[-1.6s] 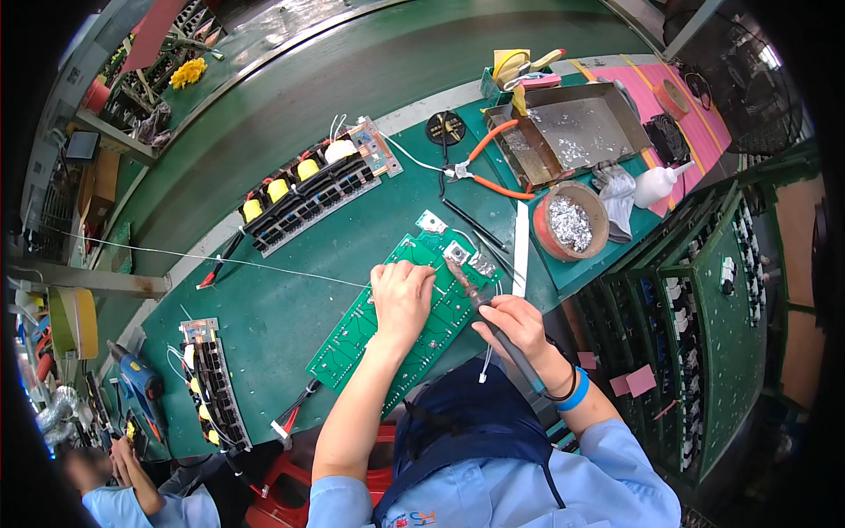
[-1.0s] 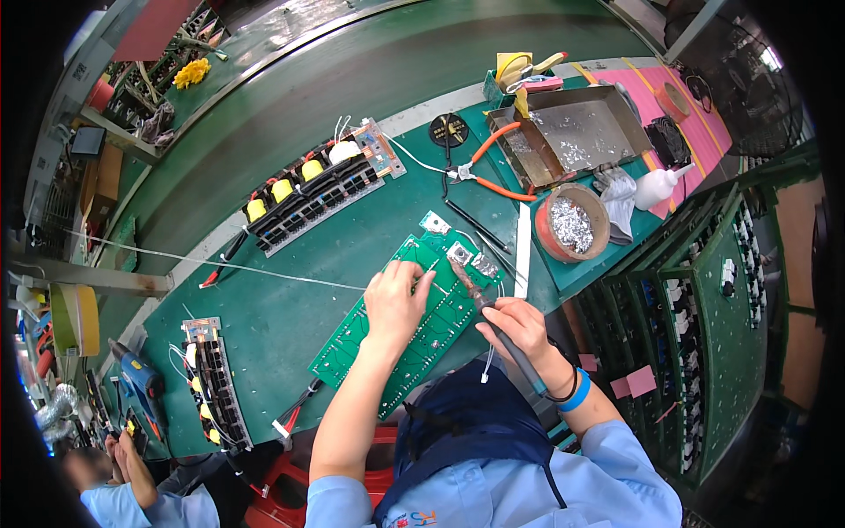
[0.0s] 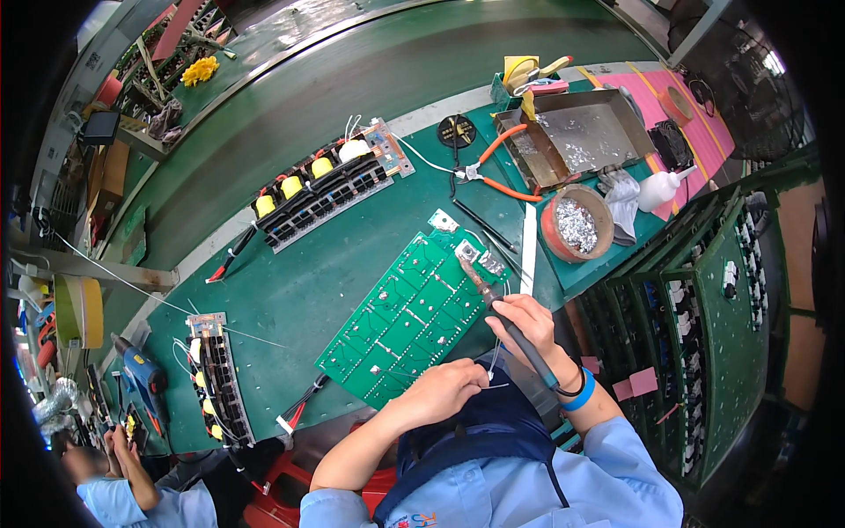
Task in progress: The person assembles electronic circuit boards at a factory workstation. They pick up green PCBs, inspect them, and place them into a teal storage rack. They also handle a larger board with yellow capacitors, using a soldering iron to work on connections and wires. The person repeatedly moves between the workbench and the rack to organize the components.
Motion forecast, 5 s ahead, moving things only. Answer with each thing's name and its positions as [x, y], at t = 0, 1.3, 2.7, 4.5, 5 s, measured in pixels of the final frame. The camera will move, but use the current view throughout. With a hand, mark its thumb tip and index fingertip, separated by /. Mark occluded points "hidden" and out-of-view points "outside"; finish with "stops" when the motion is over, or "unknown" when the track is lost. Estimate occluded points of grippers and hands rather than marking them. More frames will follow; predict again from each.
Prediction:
soldering iron: [503, 317] [518, 316] [607, 159] [617, 166] [617, 166]
solder wire: [244, 335] [254, 340] [260, 310] stops
long green circuit board with yellow components and cables: [412, 314] [412, 314] [412, 314] [414, 342] [431, 333]
left hand: [478, 390]/[482, 386] [475, 394]/[479, 389] [347, 401]/[335, 389] [344, 427]/[339, 383] [340, 407]/[360, 364]
right hand: [492, 321]/[498, 307] [501, 315]/[509, 302] [635, 167]/[618, 162] [518, 201]/[496, 202] [487, 287]/[447, 298]

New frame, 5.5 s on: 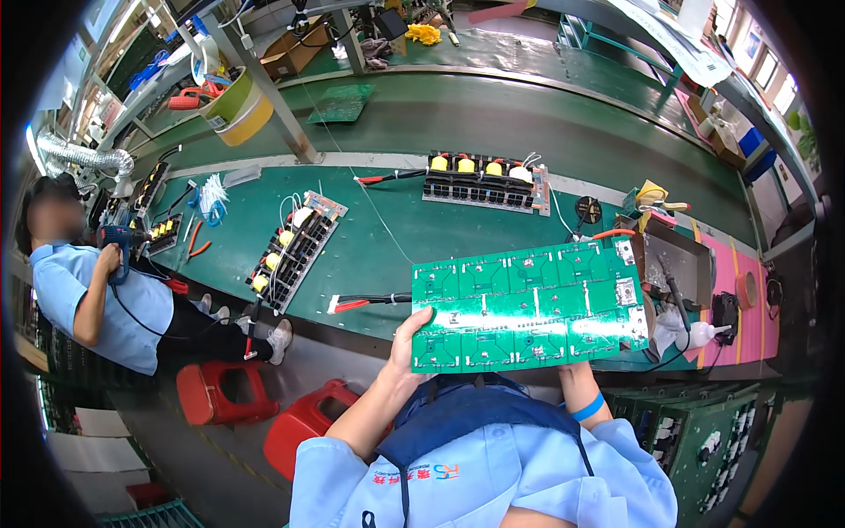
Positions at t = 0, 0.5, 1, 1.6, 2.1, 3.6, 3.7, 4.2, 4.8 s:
long green circuit board with yellow components and cables: [526, 306] [526, 296] [530, 287] [534, 290] [533, 294] outside outside outside outside
left hand: [427, 307]/[454, 300] [431, 290]/[455, 286] [442, 275]/[463, 274] [466, 285]/[480, 283] [454, 294]/[468, 292] outside outside unknown
right hand: [572, 308]/[544, 293] [577, 311]/[549, 292] [570, 311]/[546, 290] [574, 327]/[553, 292] [567, 324]/[551, 294] outside outside outside outside

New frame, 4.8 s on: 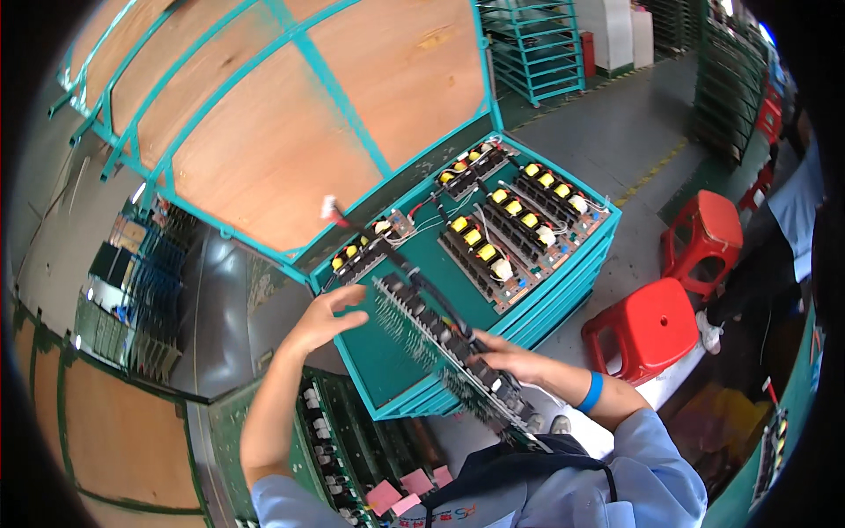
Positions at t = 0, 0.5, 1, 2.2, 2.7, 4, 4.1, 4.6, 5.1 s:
long green circuit board with yellow components and cables: [449, 354] [438, 300] [440, 298] hidden hidden hidden hidden hidden hidden
left hand: [364, 318]/[362, 288] [421, 452]/[418, 446] [442, 458]/[440, 450] unknown
right hand: [473, 365]/[450, 336] [436, 304]/[439, 283] [436, 302]/[443, 284] outside outside stops

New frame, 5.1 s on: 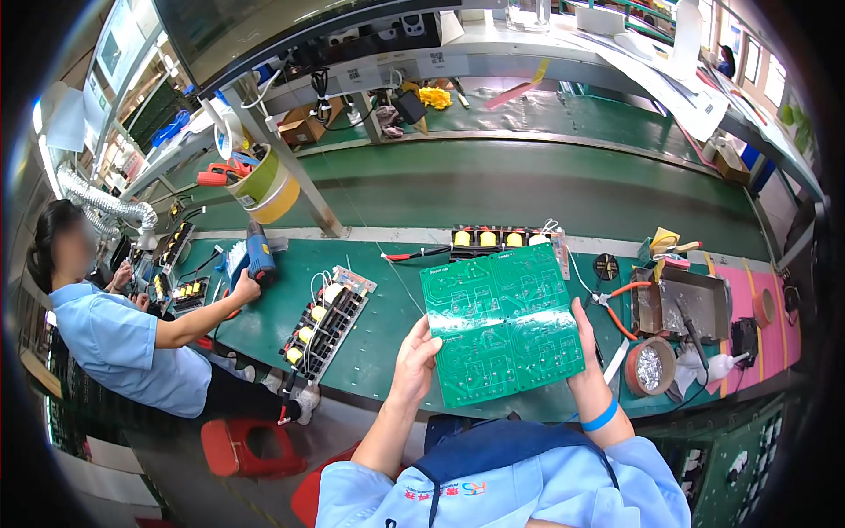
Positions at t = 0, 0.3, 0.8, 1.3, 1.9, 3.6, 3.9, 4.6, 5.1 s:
square green circuit board: [502, 323] [503, 327] [499, 324] [501, 319] [501, 303] [509, 303] [515, 304] [524, 308] [539, 320]
left hand: [441, 340]/[444, 312] [446, 341]/[445, 312] [448, 336]/[444, 309] [449, 321]/[454, 307] [445, 326]/[451, 307] [456, 349]/[452, 322] [459, 350]/[455, 321] [468, 358]/[463, 328] [481, 371]/[475, 339]

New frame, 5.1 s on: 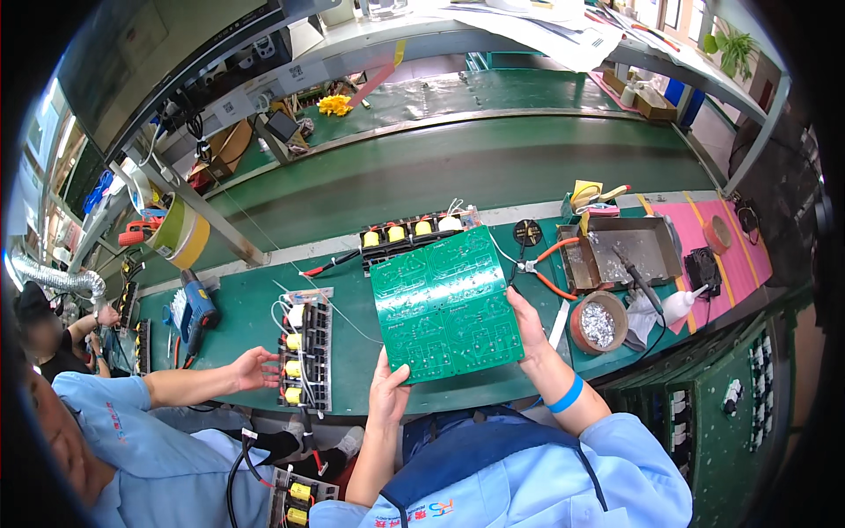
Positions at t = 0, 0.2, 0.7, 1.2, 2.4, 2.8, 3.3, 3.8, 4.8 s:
soldering iron: [638, 277] [638, 277] [638, 277] [638, 277] [638, 277] [640, 278] [633, 283] [649, 281] [493, 359]
solder wire: [339, 313] [339, 313] [339, 313] [339, 313] [339, 313] [339, 313] [369, 307] [397, 302] [339, 359]
square green circuit board: [446, 306] [448, 307] [443, 313] [433, 313] [427, 304] [457, 321] [467, 317] stops
left hand: [407, 368]/[397, 336] [409, 368]/[397, 337] [409, 378]/[395, 346] [408, 376]/[389, 344] [391, 358]/[384, 335] [423, 356]/[421, 338] [397, 336]/[391, 327] [397, 307]/[391, 307] [425, 375]/[425, 371]
right hand: [506, 291]/[481, 281] [513, 286]/[484, 285] [493, 246]/[478, 243] [477, 254]/[464, 244] [657, 308]/[644, 303] [669, 295]/[655, 289] [647, 291]/[636, 281] [663, 295]/[652, 283] [480, 362]/[479, 353]

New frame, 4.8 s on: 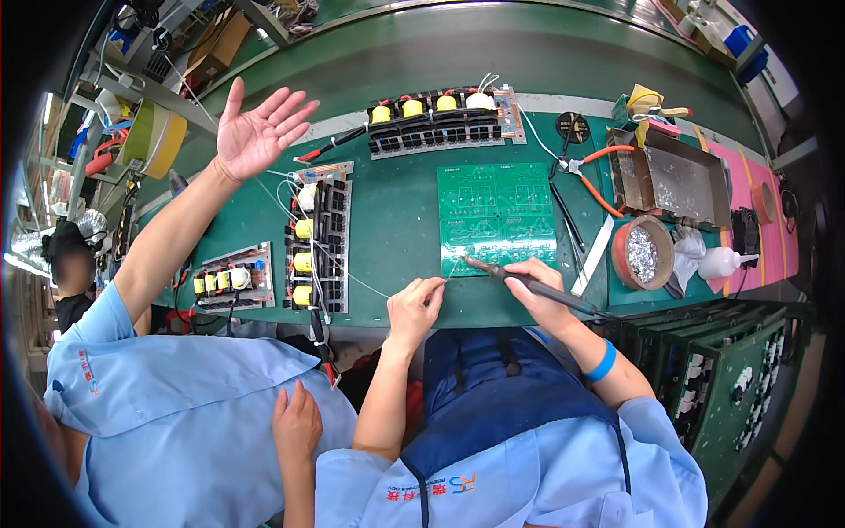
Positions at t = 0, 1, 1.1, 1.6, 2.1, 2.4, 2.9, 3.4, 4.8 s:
soldering iron: [531, 284] [520, 277] [518, 280] [526, 294] [685, 253] [687, 246] [678, 208] [670, 210] [670, 210]
solder wire: [337, 267] [338, 263] [339, 263] [342, 263] [336, 243] [346, 259] [348, 254] [348, 254] hidden
square green circuit board: [496, 219] [496, 219] [496, 219] [496, 219] [496, 219] [496, 219] [497, 220] [488, 222] [727, 457]
left hand: [441, 288]/[440, 283] [430, 281]/[430, 277] [431, 281]/[430, 276] [425, 275]/[426, 269] [401, 229]/[398, 218] [419, 236]/[414, 219] [454, 216]/[450, 213] [454, 216]/[452, 216] [618, 263]/[619, 259]
right hand: [510, 281]/[510, 269] [497, 283]/[492, 268] [496, 287]/[489, 271] [505, 296]/[501, 282] [683, 272]/[682, 253] [688, 265]/[685, 253] [700, 233]/[689, 220] [645, 216]/[629, 205] [731, 458]/[738, 458]

